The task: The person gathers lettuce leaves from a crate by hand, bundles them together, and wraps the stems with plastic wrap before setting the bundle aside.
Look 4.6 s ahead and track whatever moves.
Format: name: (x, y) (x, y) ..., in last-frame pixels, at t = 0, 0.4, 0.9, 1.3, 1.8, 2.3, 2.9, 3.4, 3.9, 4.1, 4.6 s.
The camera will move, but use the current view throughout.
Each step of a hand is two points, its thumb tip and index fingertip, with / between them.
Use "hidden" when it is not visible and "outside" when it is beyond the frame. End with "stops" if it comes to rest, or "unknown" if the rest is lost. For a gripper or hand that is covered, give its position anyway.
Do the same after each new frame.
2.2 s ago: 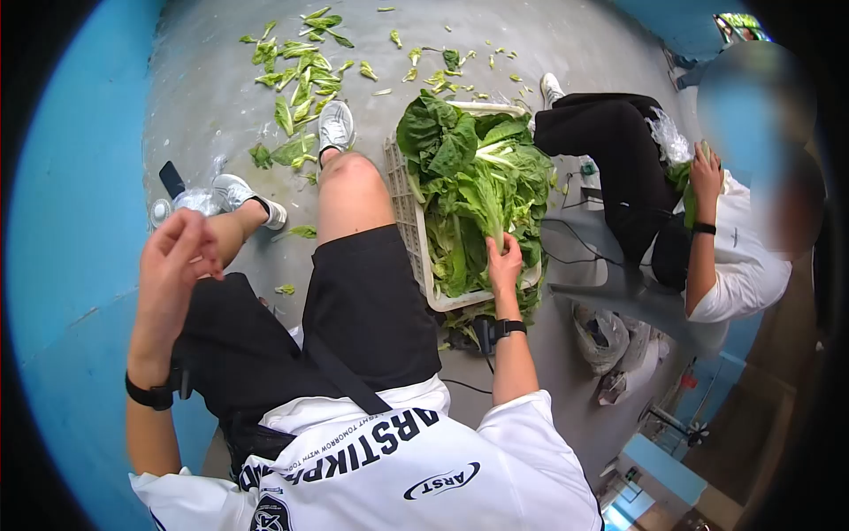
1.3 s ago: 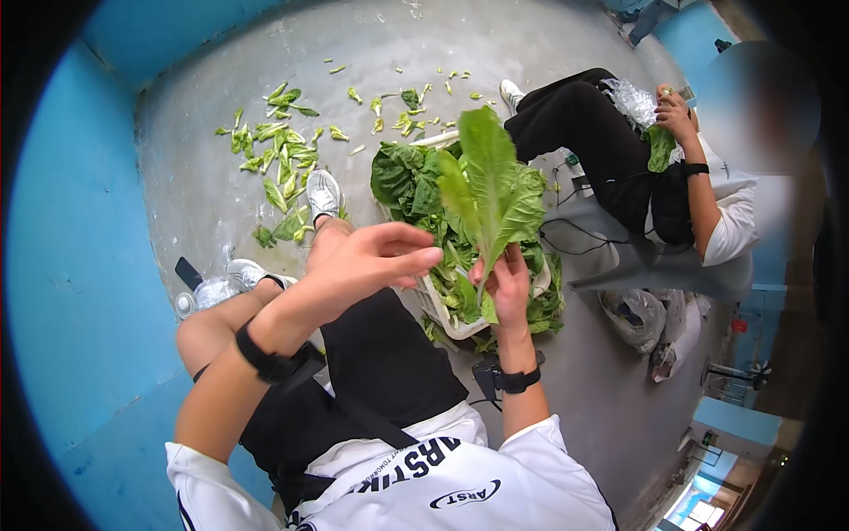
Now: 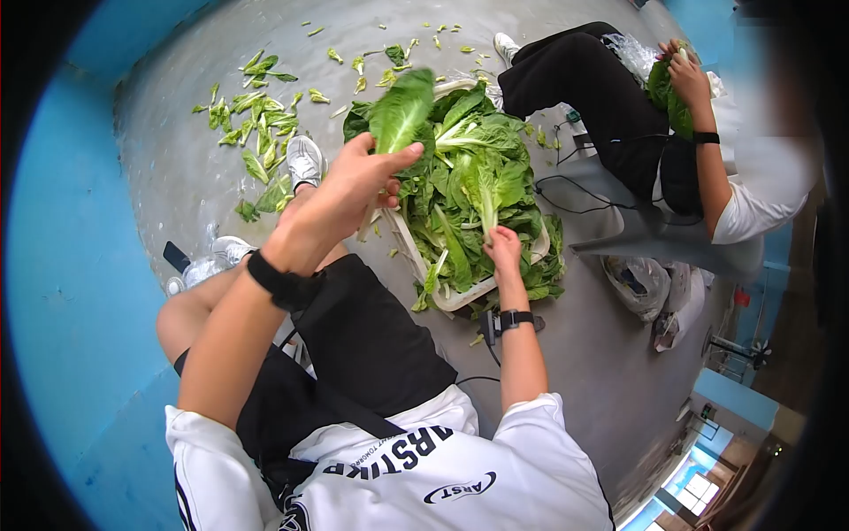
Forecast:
bunch of lettuce leaves: (394, 130) (230, 227) (207, 277) (192, 294) (159, 343) (153, 353) (142, 351) (158, 339) (151, 350) (132, 353) (148, 362)
small pale green lettuce head: (486, 192) (481, 193) (491, 199) (260, 231) (169, 299) (180, 303) (220, 318) (174, 304) (197, 285) (204, 286) (171, 319)
left hand: (416, 145)/(401, 157) (271, 253)/(265, 258) (243, 304)/(255, 268) (234, 353)/(259, 325) (192, 365)/(205, 357) (183, 379)/(188, 358) (178, 365)/(188, 371) (199, 373)/(202, 354) (190, 367)/(199, 360) (162, 359)/(173, 375) (191, 384)/(191, 367)
right hand: (491, 225)/(496, 225) (477, 229)/(486, 231) (478, 233)/(482, 229) (284, 344)/(278, 307) (214, 381)/(204, 344) (221, 390)/(207, 344) (225, 386)/(218, 351) (222, 388)/(214, 344) (217, 362)/(215, 329) (211, 355)/(209, 308) (216, 392)/(211, 363)

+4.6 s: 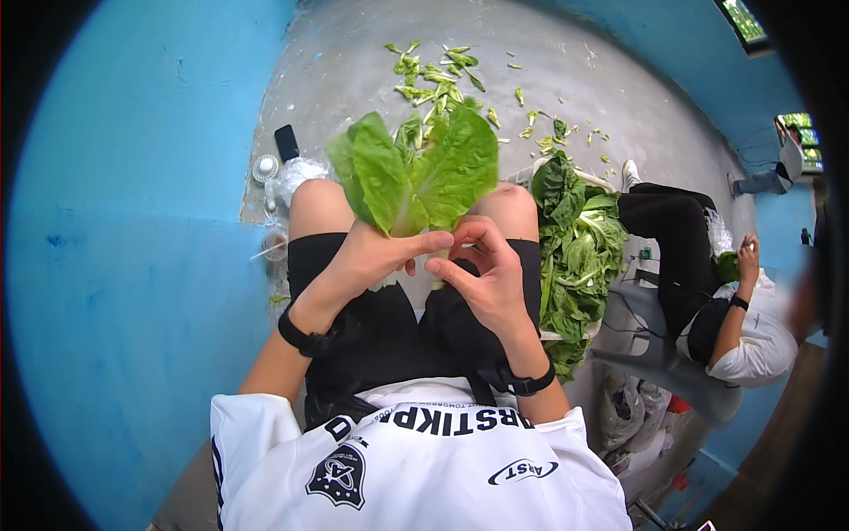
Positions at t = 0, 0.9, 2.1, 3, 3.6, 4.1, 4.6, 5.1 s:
bunch of lettuce leaves: (387, 186) (309, 152) (336, 171) (386, 180) (357, 153) (428, 181) (405, 162) (427, 152)
small pale green lettuce head: (458, 179) (547, 201) (530, 187) (469, 193) (525, 199) (484, 207) hidden hidden
left hand: (451, 237)/(439, 227) (356, 152)/(371, 189) (387, 204)/(390, 209) (428, 222)/(431, 216) (393, 181)/(407, 172) (462, 237)/(455, 231) (430, 199)/(432, 191) (450, 186)/(447, 188)
right hand: (433, 264)/(454, 239) (510, 223)/(540, 202) (487, 233)/(503, 205) (460, 235)/(477, 220) (498, 236)/(519, 217) (462, 244)/(473, 226) (579, 242)/(580, 239) (530, 226)/(540, 229)

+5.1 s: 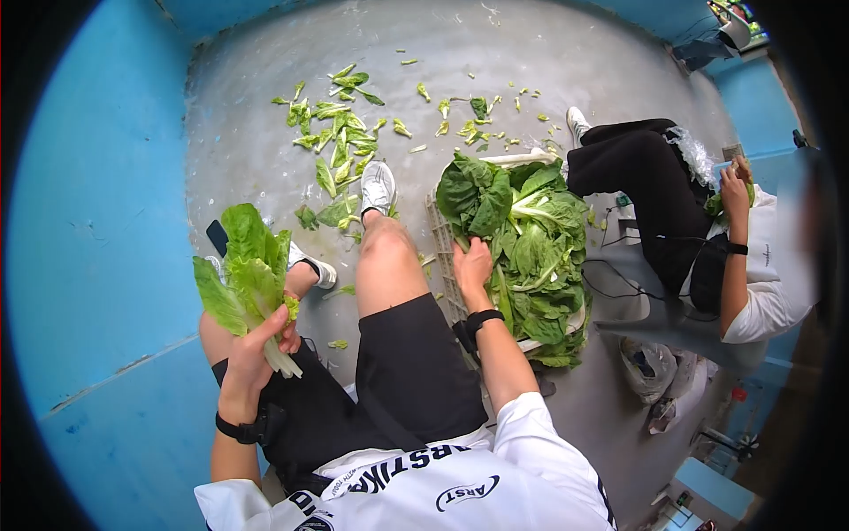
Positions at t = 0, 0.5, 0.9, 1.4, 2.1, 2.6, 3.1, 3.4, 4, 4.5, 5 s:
bunch of lettuce leaves: (249, 281) (262, 277) (306, 268) (319, 265) (297, 251) (285, 237) (282, 257) (270, 282) (249, 285) (285, 289) (352, 244)
large green lettuce head: (541, 212) (541, 212) (541, 212) (541, 212) (541, 212) (538, 203) (547, 217) (529, 246) (542, 227) (556, 240) (614, 224)
left hand: (281, 306)/(290, 299) (298, 317)/(308, 302) (346, 306)/(355, 296) (336, 303)/(347, 285) (332, 299)/(335, 265) (319, 292)/(318, 261) (313, 319)/(316, 273) (301, 344)/(305, 284) (280, 343)/(284, 322) (311, 357)/(322, 336) (389, 280)/(407, 287)
right hand: (456, 246)/(470, 244) (506, 261)/(504, 267) (521, 307)/(504, 310) (488, 300)/(494, 307) (533, 255)/(548, 248) (530, 216)/(522, 200) (550, 285)/(542, 257) (524, 303)/(534, 286) (539, 269)/(553, 266) (575, 288)/(590, 276) (617, 294)/(614, 275)

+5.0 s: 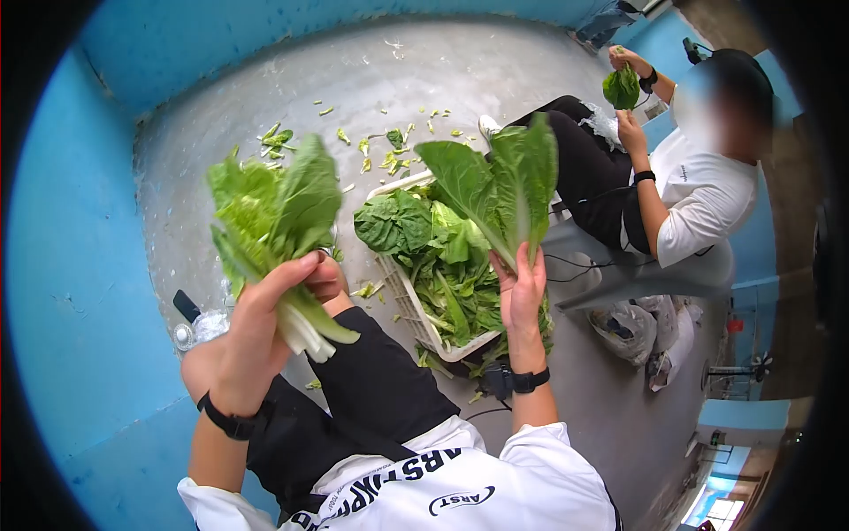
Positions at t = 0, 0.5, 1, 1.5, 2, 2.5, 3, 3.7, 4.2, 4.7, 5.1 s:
bunch of lettuce leaves: (276, 232) (344, 227) (347, 221) (261, 225) (332, 229) (332, 201) (326, 195) (354, 164) (331, 182) (353, 211) (322, 210)
large green lettuce head: (504, 189) (443, 211) (467, 250) (513, 250) (421, 212) (448, 235) (495, 234) (434, 145) (382, 184) (441, 205) (459, 192)
left hand: (303, 252)/(320, 259) (409, 270)/(399, 253) (383, 272)/(391, 264) (318, 236)/(316, 241) (386, 275)/(378, 243) (371, 241)/(370, 223) (372, 203)/(377, 206) (396, 222)/(403, 213) (379, 212)/(387, 204) (379, 271)/(385, 256) (359, 253)/(365, 253)
right hand: (528, 245)/(522, 232) (451, 279)/(437, 249) (417, 300)/(425, 260) (458, 265)/(470, 244) (404, 279)/(432, 243) (430, 268)/(431, 244) (423, 250)/(424, 238) (416, 207)/(424, 202) (381, 265)/(391, 221) (427, 251)/(415, 237) (468, 249)/(454, 238)

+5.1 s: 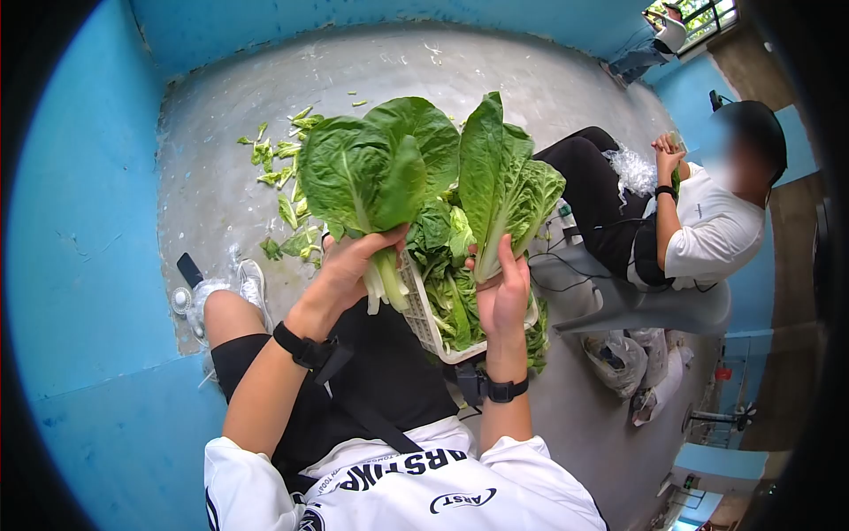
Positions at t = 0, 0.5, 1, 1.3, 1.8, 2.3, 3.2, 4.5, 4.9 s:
bunch of lettuce leaves: (371, 179) (356, 176) (306, 182) (367, 189) (363, 200) (312, 196) (349, 170) (339, 187) (337, 189)
large green lettuce head: (504, 186) (499, 197) (541, 208) (476, 195) (494, 199) (544, 225) (455, 196) (424, 221) (423, 228)
left hand: (401, 227)/(405, 229) (388, 206)/(391, 207) (355, 195)/(356, 196) (408, 247)/(404, 228) (412, 260)/(404, 236) (362, 220)/(370, 225) (400, 214)/(396, 200) (393, 236)/(397, 213) (395, 246)/(397, 225)
right hand: (505, 240)/(492, 229) (484, 241)/(477, 223) (482, 243)/(481, 225) (450, 252)/(436, 226) (461, 257)/(461, 234) (519, 261)/(522, 239) (419, 246)/(432, 207) (428, 264)/(452, 213) (412, 270)/(444, 220)

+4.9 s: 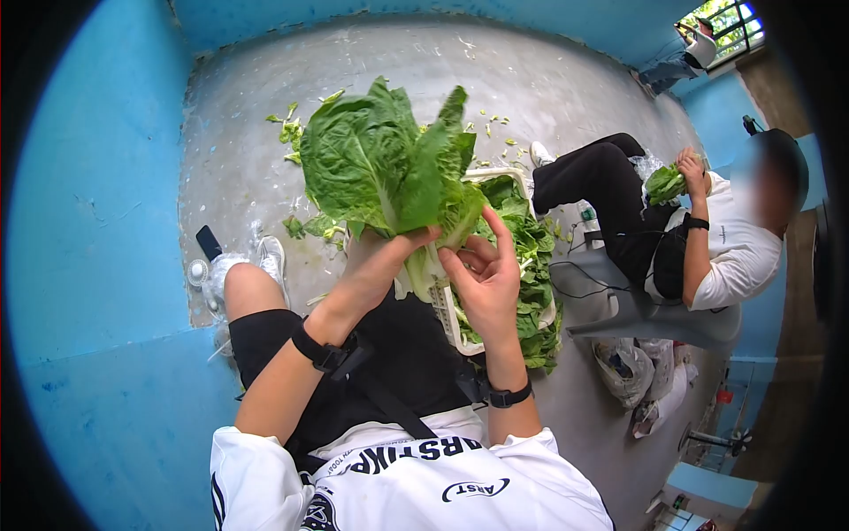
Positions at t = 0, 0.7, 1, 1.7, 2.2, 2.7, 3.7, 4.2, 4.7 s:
bunch of lettuce leaves: (378, 170) (340, 178) (378, 172) (372, 172) (387, 176) (442, 226) (379, 193) (300, 162) (266, 167)
large green lettuce head: (459, 215) (519, 229) (453, 210) (457, 209) hidden hidden hidden hidden hidden
left hand: (431, 230)/(433, 211) (389, 208)/(388, 205) (431, 229)/(432, 207) (430, 230)/(428, 208) (431, 242)/(430, 226) (427, 282)/(432, 239) (405, 270)/(410, 237) (355, 196)/(381, 207) (338, 215)/(365, 192)
right hand: (446, 254)/(479, 210) (488, 242)/(506, 218) (444, 254)/(467, 212) (448, 252)/(463, 221) (413, 268)/(427, 250) (406, 302)/(410, 259) (476, 291)/(461, 199) (459, 298)/(426, 195) (467, 252)/(412, 199)

